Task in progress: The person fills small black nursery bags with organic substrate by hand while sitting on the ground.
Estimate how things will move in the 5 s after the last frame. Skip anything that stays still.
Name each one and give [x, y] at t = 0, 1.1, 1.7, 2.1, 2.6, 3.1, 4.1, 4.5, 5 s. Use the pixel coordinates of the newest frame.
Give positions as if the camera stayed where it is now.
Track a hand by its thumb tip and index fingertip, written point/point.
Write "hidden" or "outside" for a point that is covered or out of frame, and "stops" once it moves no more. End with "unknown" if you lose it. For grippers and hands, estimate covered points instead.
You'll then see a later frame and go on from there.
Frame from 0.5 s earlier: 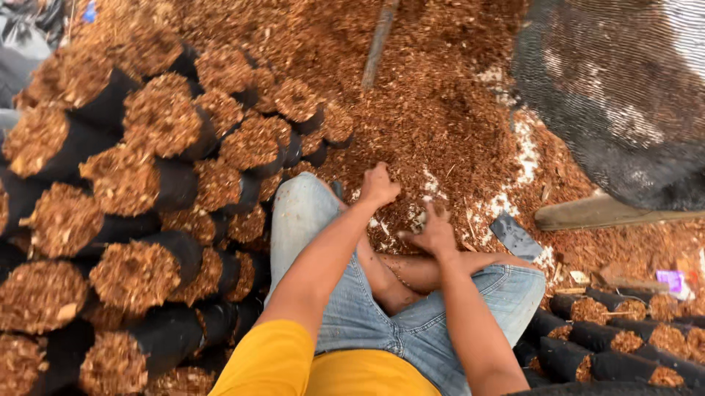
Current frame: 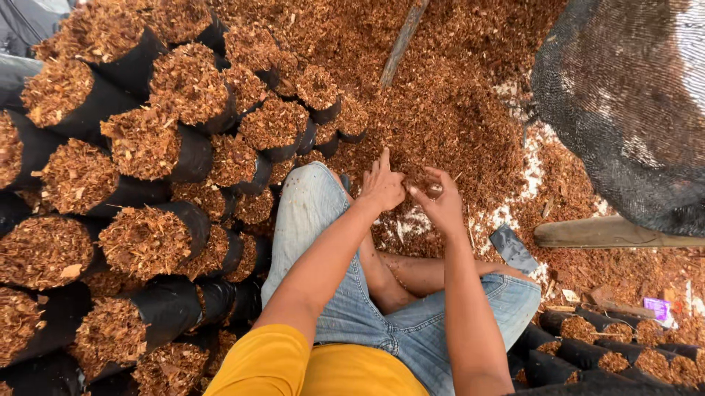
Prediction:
black nursery bag filled with substrate: [416, 187] [305, 294] outside outside hidden hidden hidden hidden hidden
small black plastic nursery bag: [512, 247] [512, 247] [512, 247] [512, 247] [512, 247] [496, 235] [417, 219] [414, 225] [422, 100]
left hand: [400, 192]/[405, 186] [267, 308]/[281, 309] outside outside [376, 247]/[373, 242] [416, 231]/[418, 222] [413, 238]/[407, 234] [408, 222]/[402, 220] [394, 103]/[389, 112]
right hand: [413, 193]/[423, 176] [450, 191]/[438, 197] [434, 195]/[429, 201] [397, 249]/[401, 247] [425, 218]/[425, 195] [515, 227]/[522, 233] [421, 210]/[417, 214] [422, 209]/[407, 215] [428, 213]/[415, 211]

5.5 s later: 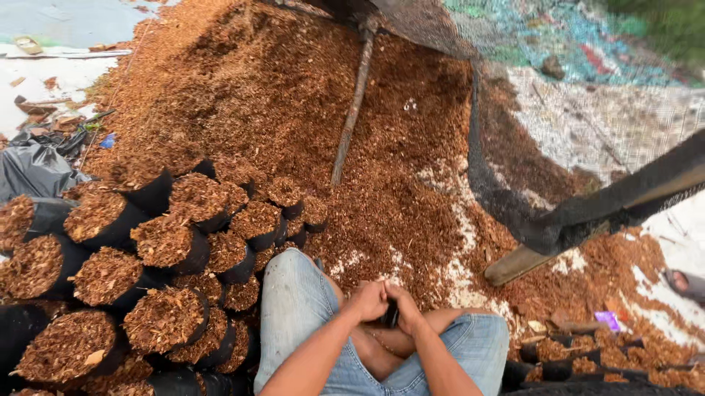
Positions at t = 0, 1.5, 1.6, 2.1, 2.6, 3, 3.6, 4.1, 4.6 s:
small black plastic nursery bag: [389, 311] [371, 256] [369, 250] [374, 260] [383, 273] [379, 271] [371, 279] [375, 285] [374, 279]
left hand: [390, 303]/[389, 302] [366, 271]/[368, 268] [365, 263]/[361, 257] [370, 266]/[372, 249] [375, 269]/[378, 273] [368, 277]/[380, 268] [370, 293]/[373, 268] [365, 288]/[373, 275] [379, 292]/[383, 271]
right hand: [383, 279]/[377, 289] [377, 306]/[381, 285] [380, 298]/[386, 282] [370, 293]/[373, 277] [378, 226]/[391, 213] [400, 231]/[403, 228] [378, 278]/[373, 276] [369, 257]/[374, 247] [380, 284]/[383, 268]

